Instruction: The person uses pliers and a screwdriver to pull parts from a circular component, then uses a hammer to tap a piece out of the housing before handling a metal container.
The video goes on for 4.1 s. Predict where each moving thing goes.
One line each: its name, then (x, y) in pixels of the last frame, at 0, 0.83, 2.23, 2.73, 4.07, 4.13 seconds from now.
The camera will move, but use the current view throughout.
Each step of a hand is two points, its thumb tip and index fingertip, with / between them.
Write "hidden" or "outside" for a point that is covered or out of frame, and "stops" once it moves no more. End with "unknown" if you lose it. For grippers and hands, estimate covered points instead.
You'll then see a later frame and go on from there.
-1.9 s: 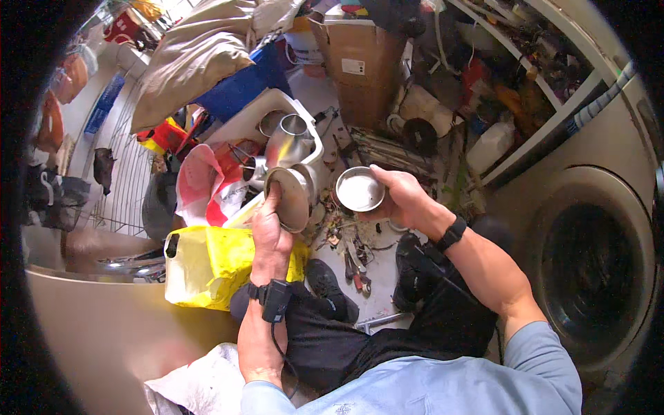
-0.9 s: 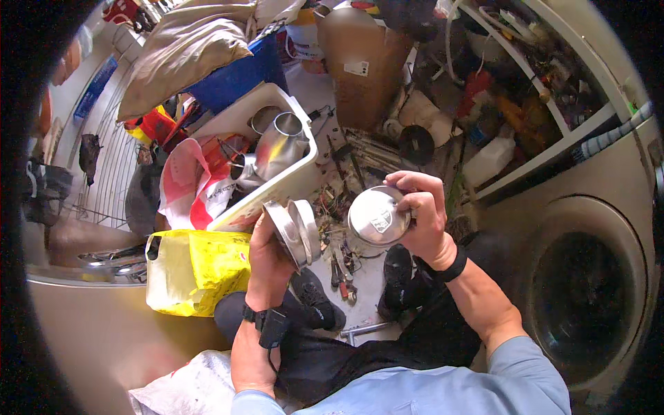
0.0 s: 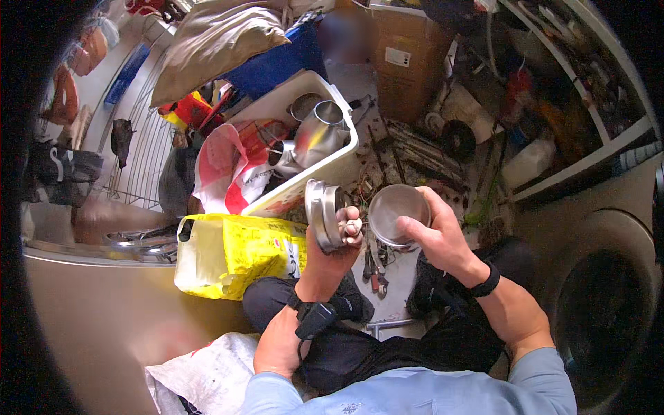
stack of round steel lids: (325, 216) (369, 219) (345, 216) (372, 175) (511, 319) (507, 317)
round steel lid: (398, 215) hidden (521, 335) (457, 392) (512, 326) (515, 327)
left hand: (324, 212)/(345, 210) (351, 202)/(355, 198) (359, 213)/(367, 191) (374, 176)/(387, 168) (516, 312)/(518, 305) (511, 310)/(513, 303)
right hand: (401, 220)/(401, 200) (393, 204)/(379, 210) (533, 338)/(539, 331) (463, 396)/(461, 398) (518, 336)/(518, 325) (520, 334)/(519, 322)

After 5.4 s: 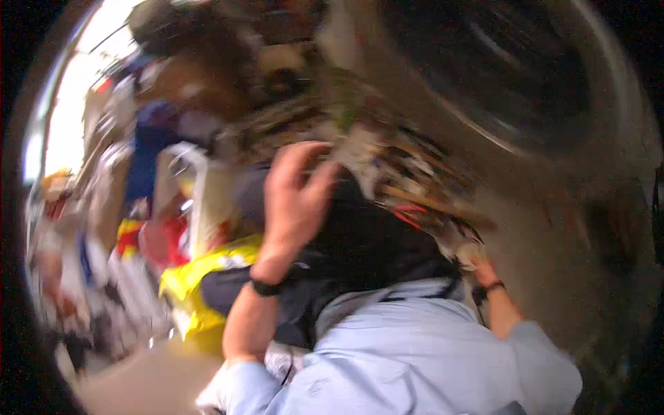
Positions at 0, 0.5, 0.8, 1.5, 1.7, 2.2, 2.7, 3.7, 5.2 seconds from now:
stack of round steel lids: (469, 254) (290, 112) (200, 168) (211, 179) (215, 178) (210, 168) (181, 180) (190, 179) (194, 159)
steel kettle: (182, 182) (182, 182) (182, 182) (182, 182) (182, 182) (182, 182) (186, 184) (192, 186) (197, 184)
left hand: (346, 157)/(338, 138) (236, 145)/(245, 133) (181, 175)/(192, 157) (209, 180)/(212, 172) (214, 179)/(217, 172) (193, 178)/(194, 172) (176, 183)/(176, 176) (182, 184)/(183, 175) (188, 183)/(176, 187)
right hand: (484, 257)/(486, 248) (300, 111)/(288, 96) (202, 163)/(203, 153) (200, 181)/(207, 173) (203, 179)/(210, 172) (196, 149)/(205, 146) (203, 162)/(207, 158) (215, 166)/(212, 160) (195, 161)/(196, 160)

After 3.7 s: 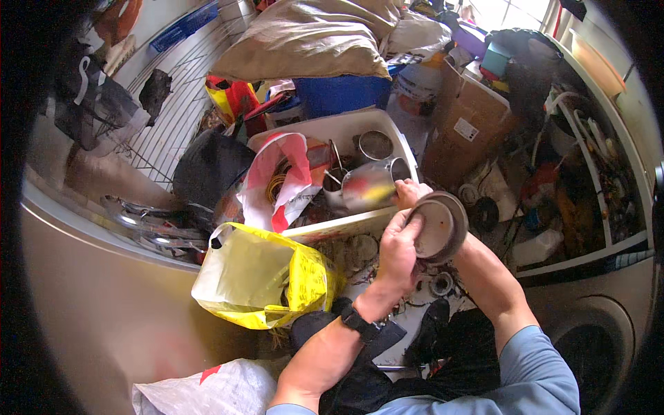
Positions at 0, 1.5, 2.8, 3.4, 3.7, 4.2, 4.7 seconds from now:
stack of round steel lids: (436, 227) (426, 190) (374, 144) (373, 146) (371, 147) (376, 142) (378, 146)
left hand: (419, 212)/(429, 205) (427, 224)/(407, 199) (425, 237)/(419, 226) (412, 233)/(406, 225) (415, 233)/(411, 228) (420, 233)/(416, 230) (430, 240)/(425, 237)
right hand: (398, 196)/(403, 190) (427, 196)/(421, 190) (403, 151)/(402, 152) (393, 152)/(393, 151) (384, 137)/(384, 137) (391, 136)/(390, 143) (391, 142)/(390, 143)

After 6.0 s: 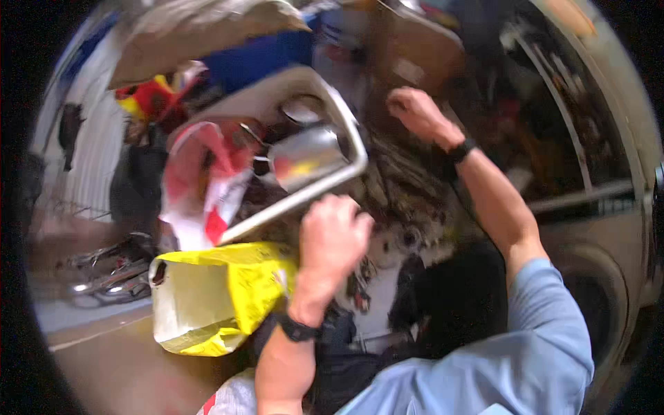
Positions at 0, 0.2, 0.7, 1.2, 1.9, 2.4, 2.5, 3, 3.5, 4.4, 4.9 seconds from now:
circular metal housing with black center: (409, 239) (409, 239) (409, 239) (409, 239) (409, 239) (409, 239) (409, 239) (409, 239) (409, 239) (403, 240) (392, 245)
left hand: (367, 218)/(355, 211) (362, 213)/(348, 207) (365, 203)/(345, 193) (361, 191)/(335, 205) (338, 220)/(324, 208) (376, 234)/(364, 217) (369, 244)/(360, 227) (370, 282)/(368, 259) (366, 280)/(363, 256) (391, 250)/(382, 249) (385, 248)/(374, 246)
right hand: (392, 107)/(393, 103) (437, 125)/(436, 118) (420, 238)/(417, 232) (369, 318)/(371, 313) (439, 260)/(438, 254) (447, 231)/(447, 225) (432, 253)/(433, 248) (441, 218)/(444, 210) (409, 238)/(411, 224) (404, 250)/(407, 240) (449, 316)/(455, 310)

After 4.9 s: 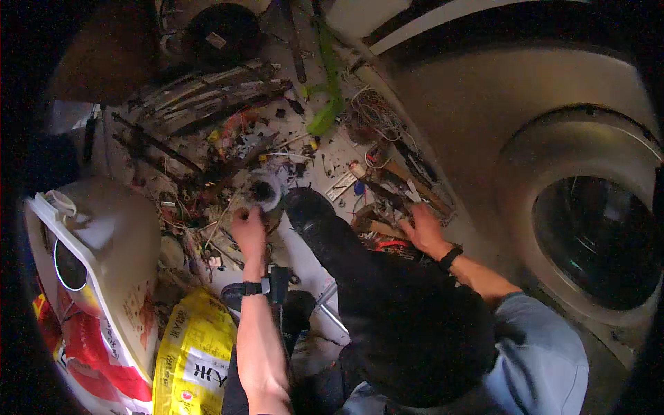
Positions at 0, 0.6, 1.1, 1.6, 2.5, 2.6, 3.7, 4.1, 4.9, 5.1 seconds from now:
circular metal housing with black center: (262, 192) (251, 222) (253, 236) (233, 206) (265, 215) (266, 214) (268, 208) (266, 215) stops
wooden-handled claw hammer: (380, 226) (380, 228) (391, 213) (342, 192) (301, 212) (303, 210) (293, 193) (298, 208) (291, 204) (295, 210)
left hand: (255, 208)/(247, 209) (246, 240)/(244, 235) (249, 251)/(248, 247) (237, 220)/(234, 221) (271, 223)/(244, 208) (271, 222)/(244, 207) (276, 222)/(247, 206) (275, 228)/(249, 208) (272, 229)/(245, 214) (272, 228)/(246, 214)
right hand: (404, 222)/(408, 206) (399, 242)/(401, 227) (396, 232)/(394, 233) (358, 222)/(358, 205) (325, 214)/(310, 196) (325, 213)/(312, 195) (311, 214)/(322, 196) (320, 212)/(327, 199) (311, 223)/(320, 206) (306, 226)/(316, 210)

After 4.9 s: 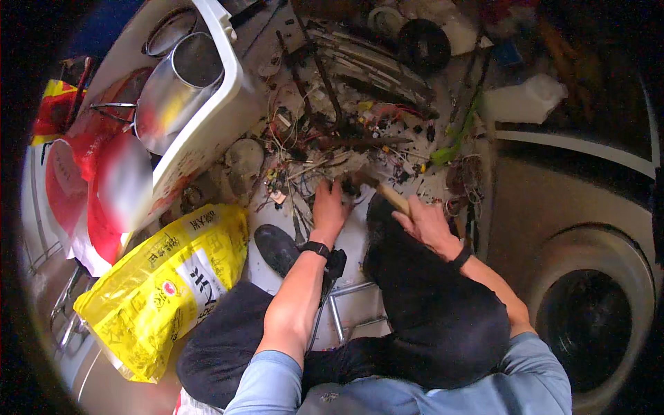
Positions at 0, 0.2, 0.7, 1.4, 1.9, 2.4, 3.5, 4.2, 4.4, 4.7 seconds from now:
circular metal housing with black center: (351, 187) (351, 188) (353, 184) (354, 182) (358, 176) (360, 175) (365, 181) (363, 183) stops
wooden-handled claw hammer: (390, 194) (396, 199) (409, 179) (400, 184) (401, 192) (393, 198) (415, 191) (398, 191) (404, 180) (397, 206)
left hand: (346, 204)/(337, 177) (347, 204)/(337, 177) (351, 203)/(340, 176) (353, 200)/(339, 177) (346, 201)/(334, 175) (349, 191)/(342, 170) (345, 177)/(340, 177) (347, 179)/(340, 175) (342, 179)/(336, 175) (348, 175)/(343, 171)
right hand: (396, 218)/(410, 210) (397, 216)/(410, 209) (405, 204)/(421, 196) (401, 211)/(414, 198) (404, 216)/(416, 207) (401, 220)/(413, 212) (412, 208)/(427, 201) (403, 210)/(416, 203) (405, 205)/(419, 198) (402, 218)/(414, 209)

